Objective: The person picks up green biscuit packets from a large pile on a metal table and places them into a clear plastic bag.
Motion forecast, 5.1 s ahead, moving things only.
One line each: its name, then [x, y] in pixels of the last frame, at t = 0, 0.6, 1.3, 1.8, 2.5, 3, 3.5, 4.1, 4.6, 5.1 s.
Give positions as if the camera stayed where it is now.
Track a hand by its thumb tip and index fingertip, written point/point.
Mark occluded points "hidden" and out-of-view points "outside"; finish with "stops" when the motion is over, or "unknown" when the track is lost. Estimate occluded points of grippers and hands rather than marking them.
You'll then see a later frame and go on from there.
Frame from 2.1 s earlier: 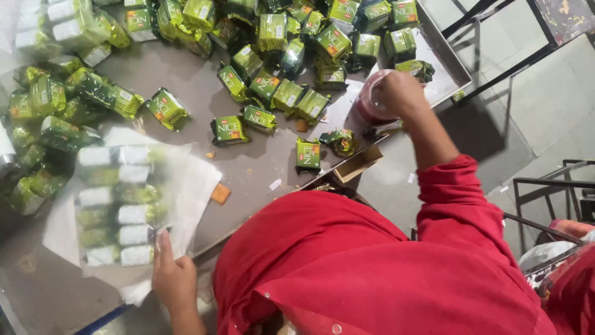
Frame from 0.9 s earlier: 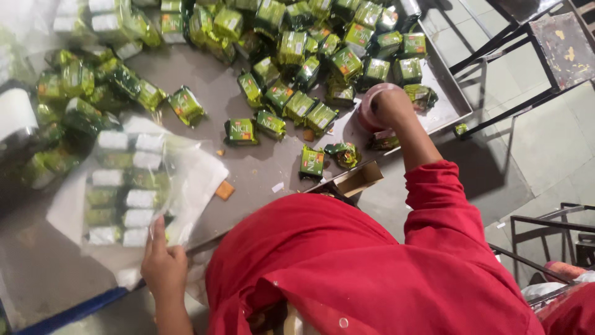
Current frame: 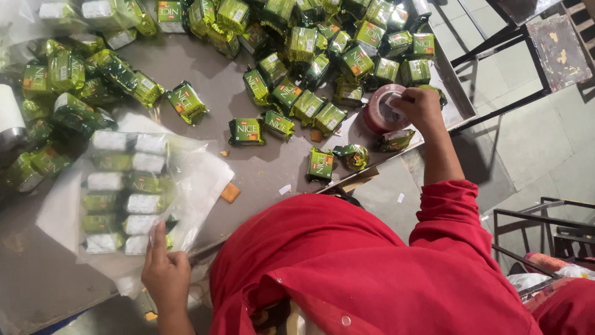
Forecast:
clear plastic bag of biscuit packets: [130, 193] [117, 194] [112, 204] hidden hidden hidden hidden hidden hidden hidden
clear plastic bag: hidden hidden hidden [140, 191] [140, 191] [140, 191] [140, 191] [131, 184] [132, 185] [134, 189]
bunch of green biscuit packets: hidden hidden hidden hidden hidden hidden [263, 131] [244, 128] [264, 134] [225, 113]
left hand: [170, 254]/[161, 222] [154, 239]/[125, 208] [195, 238]/[186, 229] [195, 240]/[187, 219] [211, 238]/[205, 221] [200, 227]/[189, 217] [199, 227]/[200, 212] [185, 218]/[175, 216] [187, 212]/[183, 208] [182, 210]/[178, 205]
right hand: [394, 103]/[399, 99] [235, 174]/[215, 174] [142, 168]/[102, 166] unknown

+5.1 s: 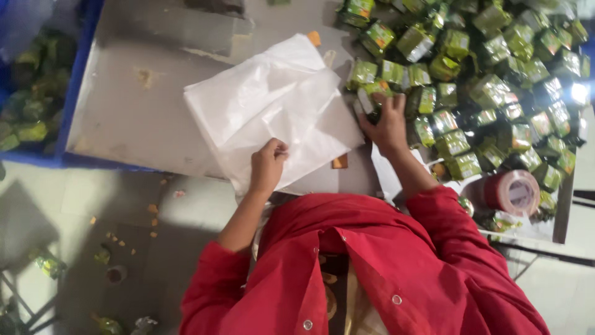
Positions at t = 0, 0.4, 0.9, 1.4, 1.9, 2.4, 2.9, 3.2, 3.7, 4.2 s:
clear plastic bag: [271, 114] [272, 118] [272, 114] [258, 113] [251, 121] [253, 124] [246, 125] [256, 107] [277, 113] [282, 121]
bunch of green biscuit packets: [374, 100] [379, 50] [356, 23] [347, 21] [283, 104] [285, 100] [284, 100] [269, 132] [277, 80] [277, 80]
left hand: [283, 153]/[283, 148] [294, 146]/[284, 151] [300, 150]/[296, 150] [294, 148]/[295, 144] [216, 164]/[217, 150] [225, 179]/[238, 168] [239, 163]/[243, 155] [255, 144]/[257, 124] [281, 180]/[292, 146] [292, 191]/[308, 157]
right hand: [369, 113]/[382, 95] [371, 62]/[392, 31] [339, 52]/[367, 9] [332, 46]/[365, 5] [278, 124]/[285, 101] [280, 122]/[289, 96] [274, 115]/[297, 73] [281, 152]/[263, 139] [268, 92]/[270, 70] [274, 89]/[285, 59]

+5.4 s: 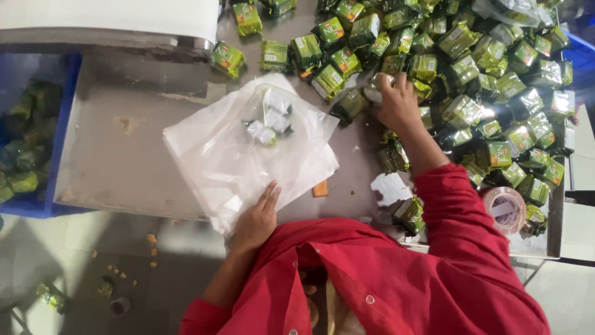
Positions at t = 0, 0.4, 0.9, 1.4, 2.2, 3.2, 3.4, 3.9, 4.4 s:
bunch of green biscuit packets: [379, 89] [362, 56] [338, 89] [333, 93] [233, 164] stops
bunch of green biscuit packets: hidden hidden hidden hidden [349, 141] [369, 124] [365, 129] [385, 83] [349, 100]
left hand: [271, 211]/[278, 191] [273, 212]/[280, 193] [271, 213]/[278, 194] [259, 199]/[261, 174] [265, 218]/[270, 195] [257, 230]/[261, 202] stops
right hand: [377, 107]/[383, 79] [352, 78]/[371, 47] [337, 107]/[342, 74] [339, 117]/[343, 72] [247, 158]/[237, 160] [353, 145]/[341, 142] [369, 136]/[357, 118] [380, 98]/[385, 63] [349, 111]/[357, 88]

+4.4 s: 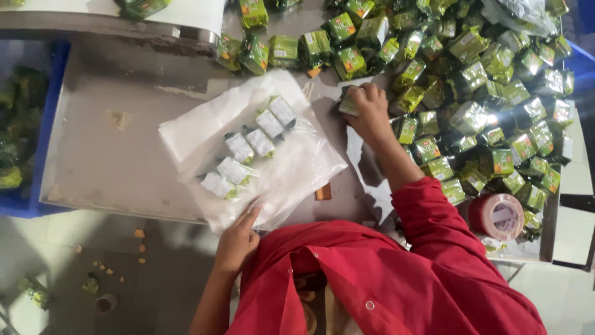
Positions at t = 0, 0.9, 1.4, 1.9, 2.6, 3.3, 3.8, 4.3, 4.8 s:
clear plastic bag: [258, 154] [254, 151] [253, 153] [256, 153] [252, 147] [256, 148] [264, 151] [259, 148] [258, 141]
bunch of green biscuit packets: [352, 100] [345, 106] [455, 74] [438, 67] [284, 180] [294, 139] stops
bunch of green biscuit packets: hidden hidden hidden hidden hidden hidden [315, 47] [322, 65] [321, 100]
left hand: [252, 233]/[257, 204] [249, 230]/[255, 203] [248, 229]/[253, 202] [249, 227]/[256, 199] [254, 210]/[258, 180] [261, 223]/[270, 195] [264, 225]/[276, 195] [265, 221]/[274, 193] [271, 213]/[275, 181]
right hand: [348, 110]/[357, 86] [337, 116]/[343, 93] [426, 82]/[451, 55] [412, 81]/[446, 50] [288, 168]/[281, 156] [316, 168]/[329, 167] [313, 72]/[310, 42] [309, 88]/[326, 67] [331, 105]/[328, 82]

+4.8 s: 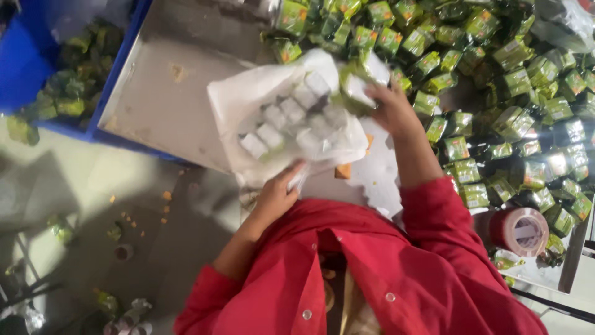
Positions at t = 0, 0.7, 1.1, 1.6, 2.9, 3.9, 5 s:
clear plastic bag: [293, 119] [294, 106] [297, 109] [295, 108] [273, 112] [300, 110] [287, 123]
bunch of green biscuit packets: [363, 82] [295, 137] stops
green biscuit packet: hidden [361, 89] [363, 87] [325, 166] [270, 153] stops
small white paper label: hidden hidden hidden hidden [503, 204] [406, 162] hidden
left hand: [294, 188]/[302, 159] [285, 186]/[293, 157] [285, 186]/[293, 158] [289, 181]/[291, 155] [263, 183]/[271, 154] [366, 174]/[369, 164] [284, 181]/[287, 154]
right hand: [369, 95]/[369, 73] [310, 136]/[321, 142] [356, 98]/[371, 92] [341, 168]/[336, 147] [515, 203]/[514, 194] [413, 151]/[408, 160] [326, 147]/[322, 135]

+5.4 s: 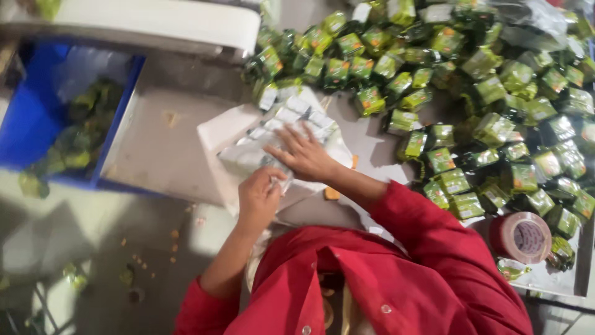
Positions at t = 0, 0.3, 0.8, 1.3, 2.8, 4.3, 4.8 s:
clear plastic bag: [279, 141] [271, 91] outside hidden hidden hidden hidden
bunch of green biscuit packets: hidden hidden hidden hidden [392, 171] [389, 159] [392, 122]
left hand: [278, 186]/[283, 177] [297, 199]/[300, 180] [276, 190]/[284, 173] [274, 197]/[275, 188] [287, 170]/[283, 165] [293, 162]/[293, 159] [287, 157]/[284, 158]
right hand: [285, 173]/[266, 146] [314, 92]/[304, 67] outside [484, 121]/[498, 94] [383, 175]/[401, 166] [379, 177]/[394, 153] [393, 134]/[397, 117]

